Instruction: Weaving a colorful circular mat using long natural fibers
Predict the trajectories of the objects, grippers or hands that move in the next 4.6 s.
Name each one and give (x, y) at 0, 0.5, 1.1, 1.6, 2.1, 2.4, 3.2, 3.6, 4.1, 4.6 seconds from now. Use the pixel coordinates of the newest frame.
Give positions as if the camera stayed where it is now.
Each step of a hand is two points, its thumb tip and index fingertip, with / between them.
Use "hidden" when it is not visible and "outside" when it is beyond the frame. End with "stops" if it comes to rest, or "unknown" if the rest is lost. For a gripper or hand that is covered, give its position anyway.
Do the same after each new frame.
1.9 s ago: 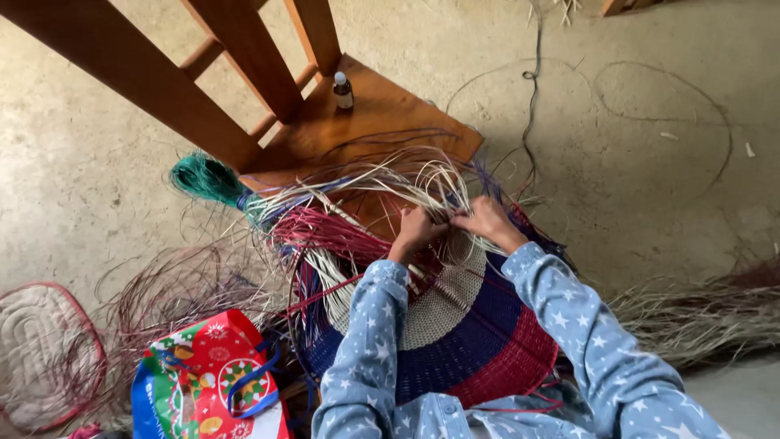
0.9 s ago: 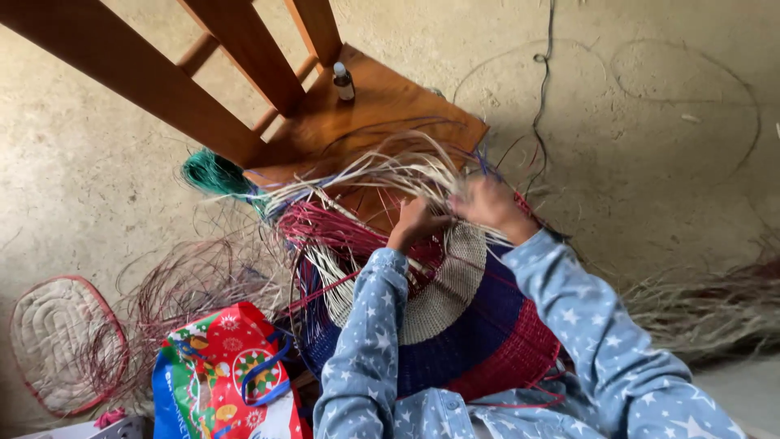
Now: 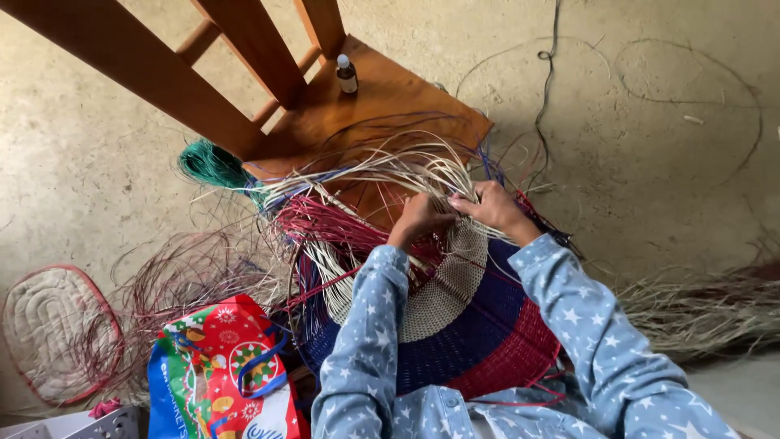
left hand: (459, 221)/(442, 213) (453, 215)/(443, 209) (458, 212)/(444, 211) (463, 220)/(449, 211) (464, 219)/(452, 209) (459, 213)/(451, 205) (456, 220)/(452, 212) (452, 213)/(448, 209) (460, 214)/(447, 205) (462, 207)/(452, 199)
right hand: (456, 206)/(459, 201) (451, 205)/(468, 209) (463, 196)/(458, 190) (463, 227)/(479, 226) (439, 179)/(451, 194) (450, 202)/(461, 202) (458, 211)/(473, 223) (450, 204)/(442, 182) (479, 202)/(464, 140) (446, 203)/(453, 201)

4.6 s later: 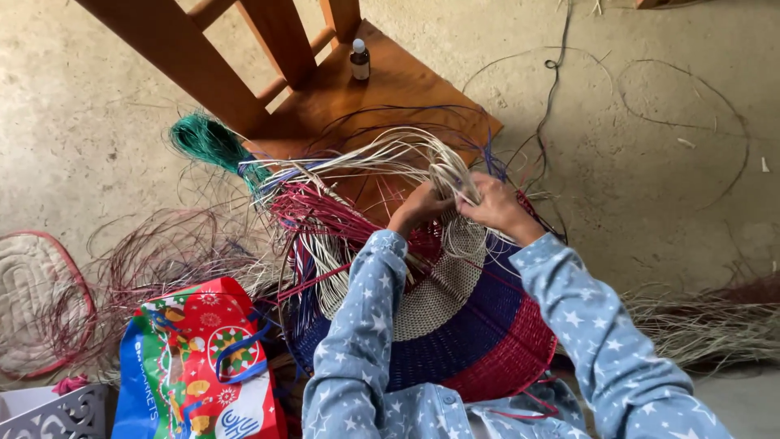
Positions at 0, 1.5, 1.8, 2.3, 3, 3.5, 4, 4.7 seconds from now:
colorful circular woven mat: (424, 294) (424, 297) (426, 289) (417, 285) (426, 275) (429, 279) (431, 291) (421, 299)
left hand: (468, 204)/(457, 195) (463, 219)/(455, 207) (467, 211)/(456, 198) (473, 206)/(456, 206) (453, 207)/(450, 200) (458, 203)/(456, 198) (459, 192)/(448, 194) (458, 212)/(439, 207)
right hand: (453, 198)/(460, 197) (459, 204)/(470, 208) (458, 182)/(465, 181) (451, 196)/(456, 189) (460, 194)/(461, 191) (470, 194)/(469, 188) (466, 197)/(470, 190) (464, 188)/(473, 199)

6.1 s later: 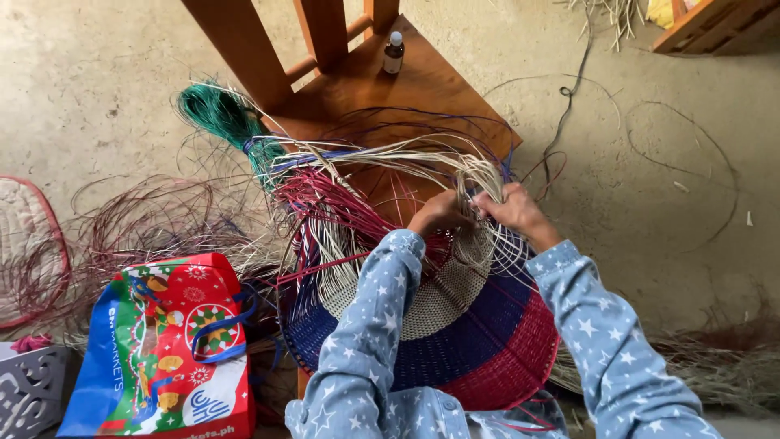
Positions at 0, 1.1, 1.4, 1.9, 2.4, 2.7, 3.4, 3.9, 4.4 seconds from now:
bunch of long cream fibers: (469, 168) (458, 150) (464, 155) (462, 178) (466, 178) (455, 184) (471, 152) (470, 173) (477, 176)
left hand: (476, 230)/(470, 213) (478, 225)/(464, 211) (477, 220)/(464, 207) (476, 219)/(462, 209) (473, 219)/(462, 208) (477, 219)/(468, 204) (480, 219)/(471, 211) (474, 212)/(471, 207) (480, 220)/(474, 199)
right hand: (476, 198)/(478, 210) (470, 183)/(492, 191) (478, 188)/(491, 192) (488, 222)/(498, 225) (477, 213)/(482, 209) (469, 238)/(475, 231) (471, 175)/(480, 188) (478, 214)/(486, 210) (484, 212)/(492, 227)

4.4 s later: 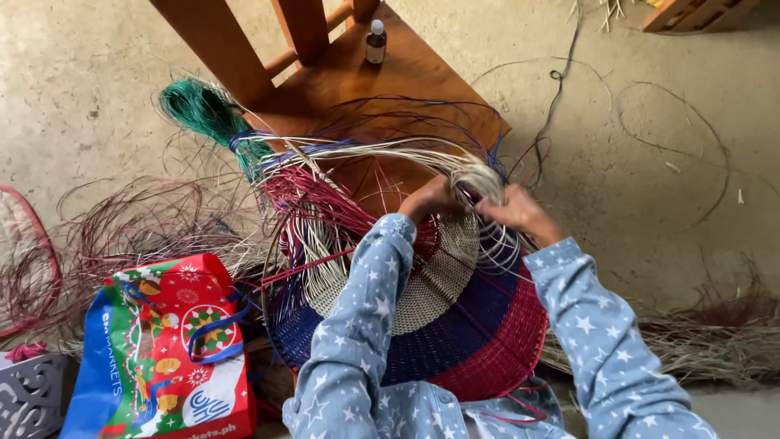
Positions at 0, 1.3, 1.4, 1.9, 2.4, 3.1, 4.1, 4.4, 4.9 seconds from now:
bunch of long cream fibers: (468, 168) (454, 167) (452, 173) (461, 168) stops
left hand: (473, 213)/(466, 191) (460, 201)/(455, 201) (460, 210)/(454, 207) (465, 214)/(462, 201) (468, 208)/(465, 200) (467, 217)/(466, 198) (470, 202)/(456, 201) (464, 200)/(462, 194) (470, 211)/(462, 199)
right hand: (477, 205)/(485, 219) (475, 179)/(472, 179) (462, 219)/(471, 216) (466, 194)/(475, 207) (454, 199)/(467, 199) (469, 193)/(475, 202) (478, 200)/(482, 200) (475, 201)/(483, 198) (469, 191)/(478, 196)

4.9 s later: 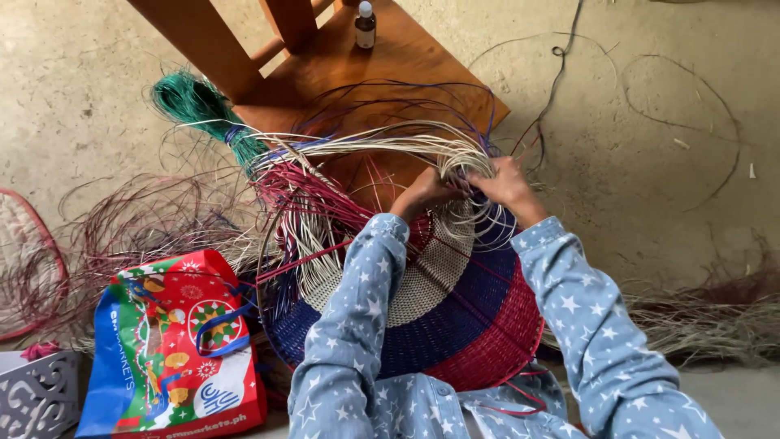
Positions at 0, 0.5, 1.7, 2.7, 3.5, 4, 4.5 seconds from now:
colorful circular woven mat: (402, 285) (405, 286) (404, 285) (383, 280) (382, 289) stops
left hand: (470, 199)/(463, 187) (465, 201)/(460, 193) (466, 195)/(460, 187) (448, 197)/(441, 194) (462, 206)/(458, 196) (463, 211)/(457, 201) (462, 210)/(462, 202)
right hand: (470, 179)/(479, 183) (458, 199)/(476, 201) (472, 195)/(477, 192) (476, 216)/(476, 220) (465, 205)/(473, 198) (463, 206)/(489, 198) (465, 215)/(481, 218)

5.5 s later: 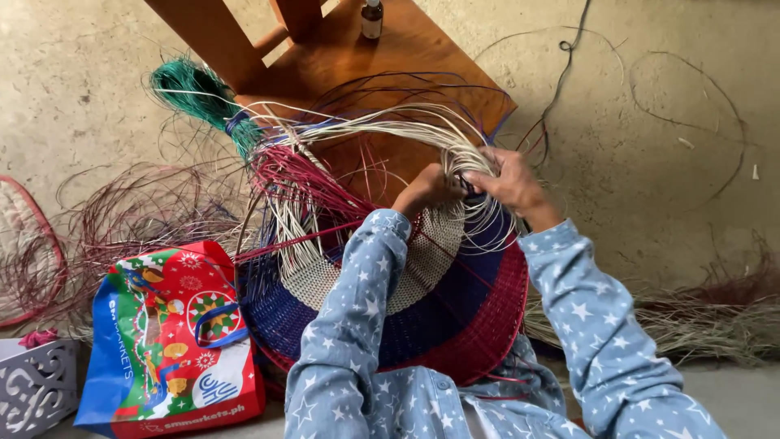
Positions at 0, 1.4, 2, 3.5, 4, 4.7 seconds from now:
colorful circular woven mat: (383, 283) (395, 283) (416, 270) (393, 279) (389, 282) (390, 275)
left hand: (466, 198)/(460, 193) (470, 185)/(459, 185) (478, 180)/(471, 175) (467, 196)/(459, 191) (466, 191)/(454, 185) (468, 200)/(463, 192)
right hand: (467, 178)/(467, 162) (479, 179)/(487, 176) (488, 179)/(504, 181) (468, 175)/(477, 167) (485, 170)/(473, 167) (469, 207)/(491, 211)

